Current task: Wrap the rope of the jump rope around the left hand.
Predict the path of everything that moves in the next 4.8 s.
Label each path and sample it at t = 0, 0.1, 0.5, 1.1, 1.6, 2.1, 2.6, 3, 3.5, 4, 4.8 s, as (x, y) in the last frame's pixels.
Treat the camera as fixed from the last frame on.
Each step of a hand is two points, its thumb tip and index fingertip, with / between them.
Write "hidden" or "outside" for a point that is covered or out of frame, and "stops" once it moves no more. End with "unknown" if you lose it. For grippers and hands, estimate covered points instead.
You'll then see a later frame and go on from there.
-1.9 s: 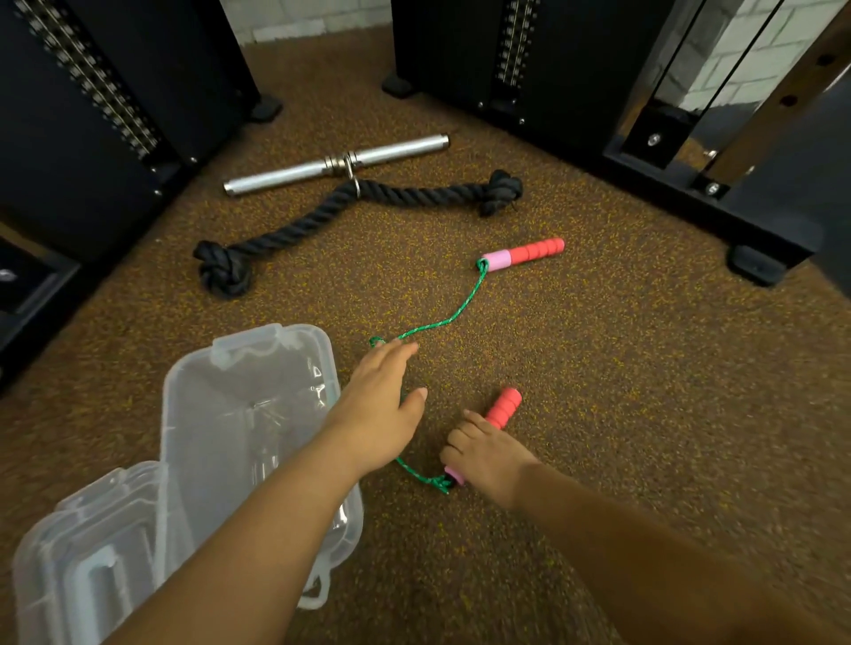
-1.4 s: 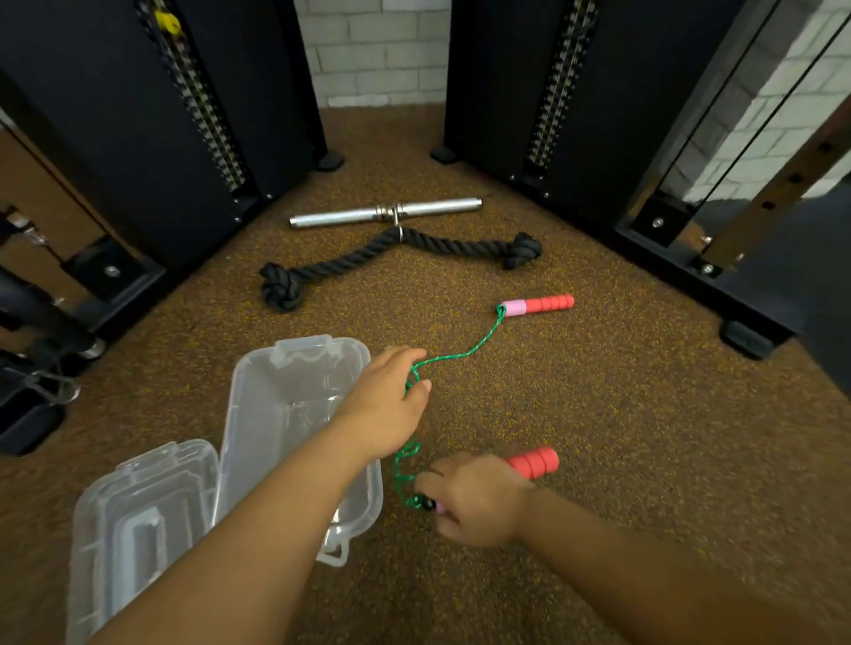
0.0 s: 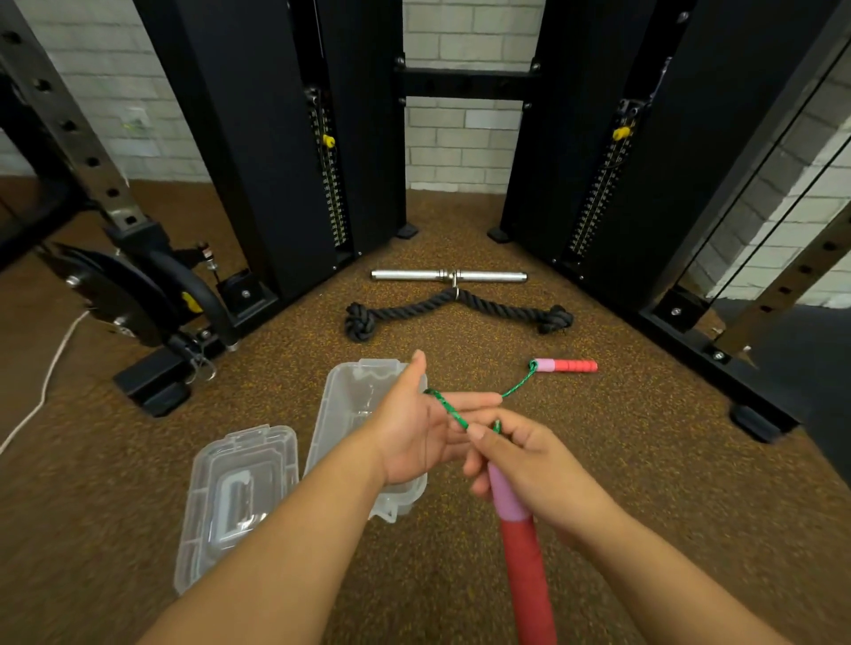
green jump rope with red and pink handles: (455, 415) (460, 406) (454, 434) (444, 424) (483, 410) (478, 412) (485, 407) (481, 402) (436, 446) (441, 441) (426, 427)
left hand: (426, 354)/(501, 410) (422, 351)/(497, 405) (444, 359)/(484, 371) (467, 372)/(502, 405) (461, 398)/(478, 443) (437, 379)/(442, 420) (470, 399)/(478, 449) (447, 358)/(462, 395) (453, 378)/(483, 423) (483, 388)/(483, 442) (423, 346)/(483, 418)
right hand: (469, 427)/(455, 438) (477, 422)/(470, 440) (458, 450)/(451, 458) (494, 411)/(476, 388) (517, 398)/(503, 410) (502, 425)/(505, 430) (507, 401)/(492, 416) (502, 417)/(491, 425) (456, 422)/(463, 460) (502, 378)/(497, 412) (457, 423)/(454, 447)

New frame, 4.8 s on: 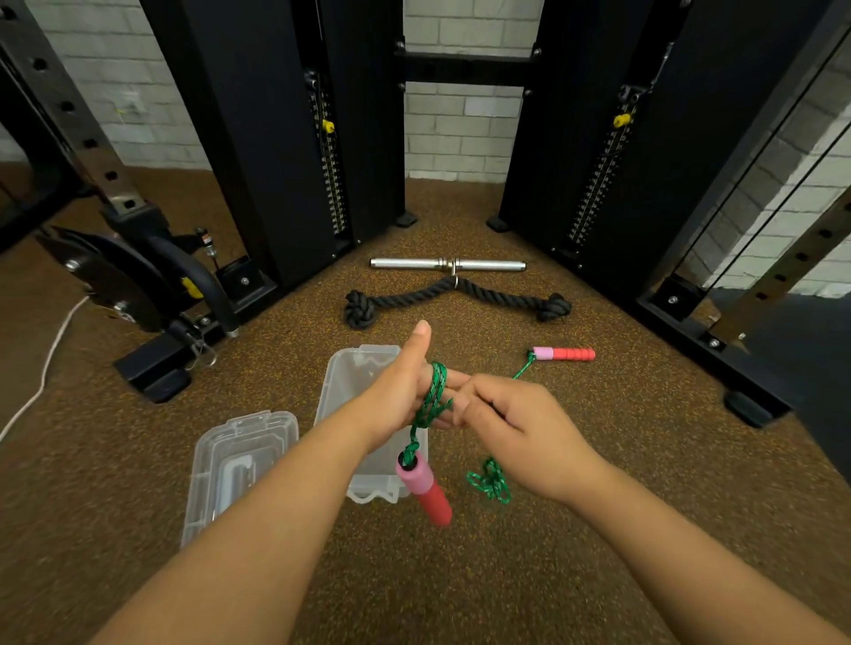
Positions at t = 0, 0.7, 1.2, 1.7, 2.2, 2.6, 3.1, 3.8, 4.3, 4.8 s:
green jump rope with red and pink handles: (433, 399) (451, 426) (423, 372) (447, 408) (465, 388) (464, 416) (459, 392) (455, 390) (412, 372) (433, 367)
left hand: (427, 325)/(485, 396) (491, 377)/(511, 435) (404, 311)/(456, 322) (450, 313)/(477, 442) (481, 351)/(447, 401) (473, 377)/(439, 402) (455, 401)/(463, 406) (434, 340)/(447, 367) (393, 330)/(401, 349) (421, 328)/(428, 357)
right hand: (462, 399)/(458, 422) (494, 364)/(495, 391) (446, 446)/(454, 445) (483, 389)/(498, 395) (472, 404)/(460, 414) (458, 417)/(443, 390) (478, 407)/(479, 419) (478, 399)/(455, 394) (538, 360)/(534, 352) (506, 417)/(506, 384)

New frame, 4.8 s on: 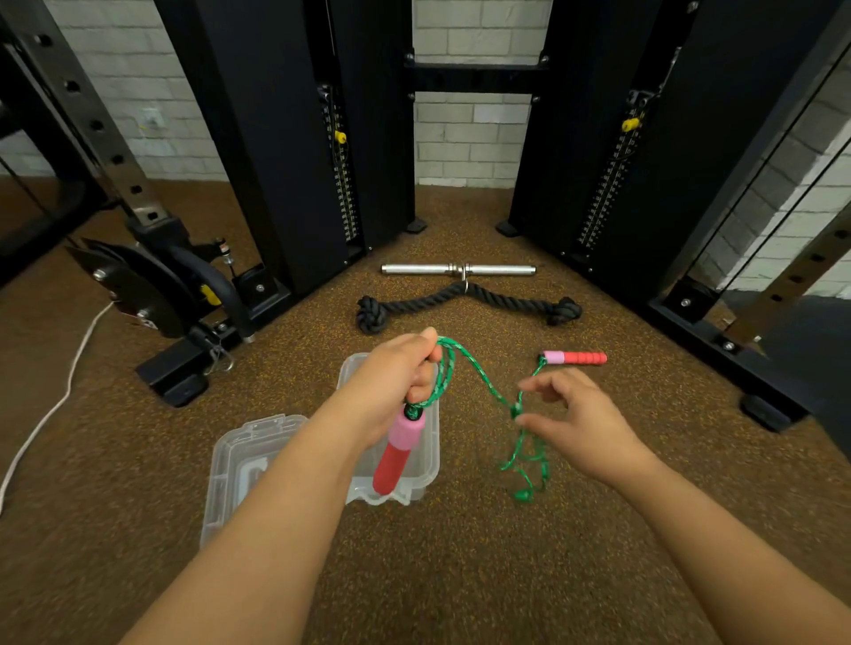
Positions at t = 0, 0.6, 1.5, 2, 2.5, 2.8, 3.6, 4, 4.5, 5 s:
green jump rope with red and pink handles: (444, 370) (459, 373) (475, 393) (417, 350) (396, 348) (400, 350) (469, 376) (445, 373) (475, 387) (445, 366)
left hand: (433, 332)/(439, 359) (440, 332)/(455, 352) (482, 368)/(493, 396) (400, 317)/(413, 337) (375, 318)/(385, 332) (383, 320)/(393, 334) (451, 339)/(462, 359) (433, 330)/(474, 348) (494, 384)/(507, 412) (435, 331)/(444, 359)
right hand: (516, 418)/(516, 387) (496, 417)/(490, 429) (515, 359)/(515, 395) (536, 404)/(523, 391) (592, 339)/(571, 356) (570, 387)/(552, 362) (508, 369)/(504, 385) (451, 424)/(450, 423) (506, 351)/(513, 379) (509, 404)/(500, 403)

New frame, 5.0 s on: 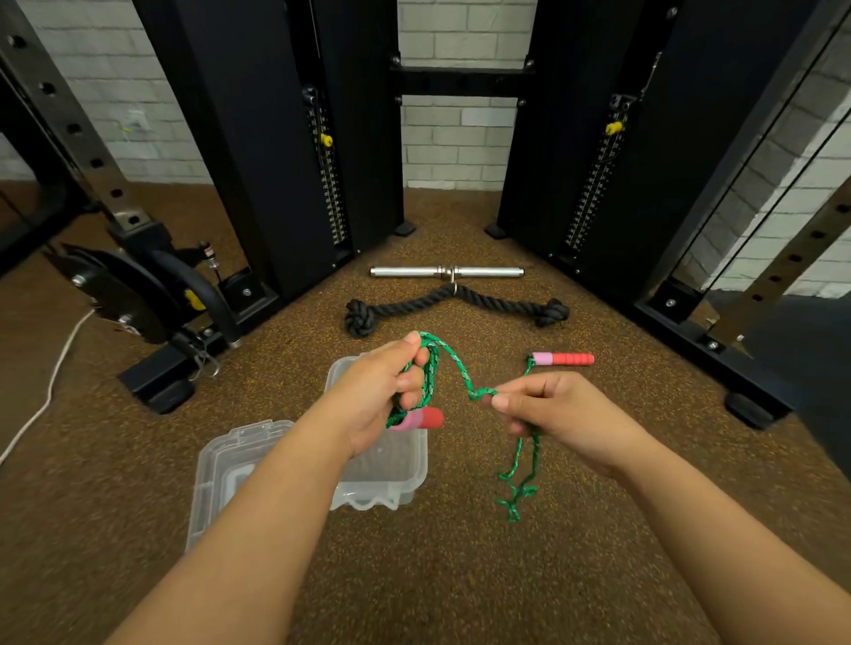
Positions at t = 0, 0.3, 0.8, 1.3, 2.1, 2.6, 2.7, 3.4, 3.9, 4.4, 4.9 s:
green jump rope with red and pink handles: (428, 370) (409, 362) (422, 365) (413, 380) (456, 399) (415, 371) (416, 380) (436, 394) (410, 366) (424, 380) (432, 382)
left hand: (417, 335)/(427, 362) (392, 327)/(404, 349) (396, 324)/(429, 335) (418, 351)/(443, 352) (450, 359)/(459, 391) (406, 338)/(440, 346) (401, 328)/(445, 367) (451, 363)/(464, 400) (401, 322)/(408, 358) (421, 336)/(419, 374) (415, 329)/(424, 363)
right hand: (492, 407)/(483, 406) (501, 386)/(489, 402) (476, 417)/(486, 425) (412, 441)/(409, 446) (492, 365)/(481, 393) (416, 443)/(413, 459) (416, 427)/(413, 444) (484, 350)/(480, 385) (483, 407)/(467, 437) (477, 421)/(484, 400) (491, 380)/(477, 399)

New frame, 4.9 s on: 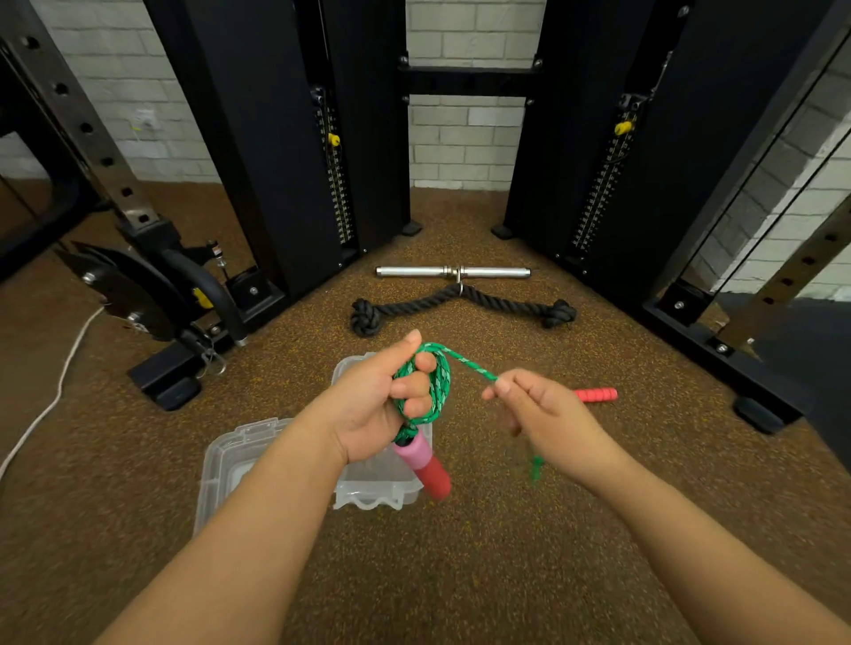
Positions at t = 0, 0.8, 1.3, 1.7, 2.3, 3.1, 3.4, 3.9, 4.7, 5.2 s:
green jump rope with red and pink handles: (437, 383) (429, 403) (448, 400) (414, 373) (393, 371) (434, 396) (446, 418) (415, 378) (434, 400) (462, 411)
left hand: (421, 330)/(430, 364) (429, 352)/(460, 402) (444, 342)/(456, 385) (395, 317)/(408, 352) (378, 321)/(409, 327) (437, 357)/(470, 393) (467, 382)/(483, 419) (412, 332)/(437, 346) (443, 350)/(462, 410) (469, 370)/(477, 409)
right hand: (497, 382)/(483, 400) (468, 379)/(458, 405) (485, 371)/(490, 406) (482, 413)/(460, 419) (477, 412)/(475, 417) (486, 368)/(487, 403) (502, 349)/(495, 381) (486, 398)/(482, 433) (475, 383)/(454, 411) (490, 361)/(496, 398)

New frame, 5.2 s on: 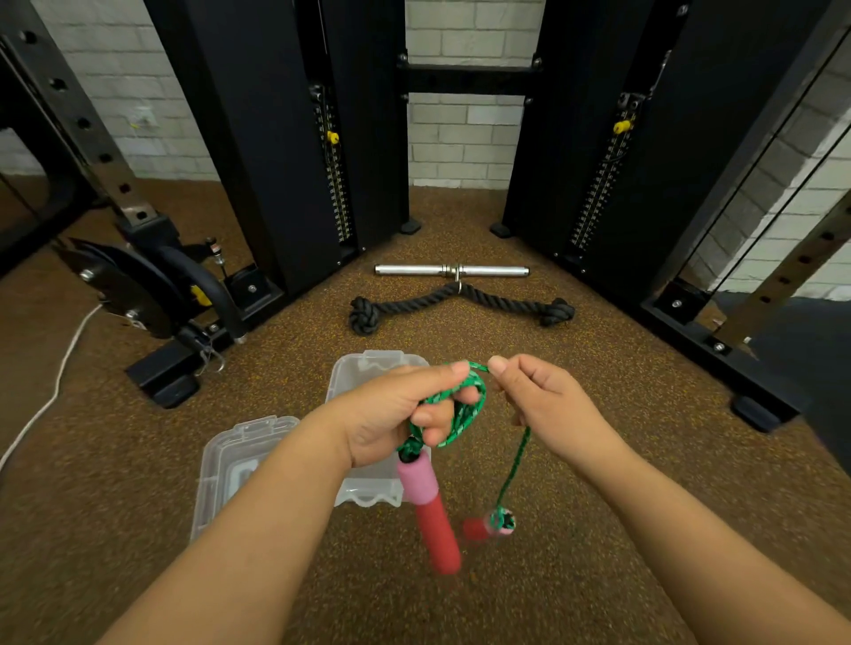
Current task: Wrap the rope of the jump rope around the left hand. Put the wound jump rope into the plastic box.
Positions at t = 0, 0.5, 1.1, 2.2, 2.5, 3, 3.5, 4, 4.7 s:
green jump rope with red and pink handles: (461, 407) (433, 374) (396, 355) (441, 365) (407, 356) (445, 370) (466, 420) (463, 419) (475, 380)
left hand: (469, 366)/(477, 405) (424, 323)/(458, 339) (388, 297)/(422, 310) (423, 306)/(437, 344) (407, 316)/(428, 312) (464, 364)/(454, 399) (478, 339)/(453, 407) (489, 366)/(469, 410) (473, 404)/(474, 358)
right hand: (490, 358)/(496, 395) (496, 375)/(486, 401) (437, 437)/(437, 449) (504, 361)/(499, 397) (464, 412)/(473, 429) (438, 457)/(455, 445) (431, 479)/(439, 362) (437, 444)/(446, 401) (471, 398)/(465, 385)

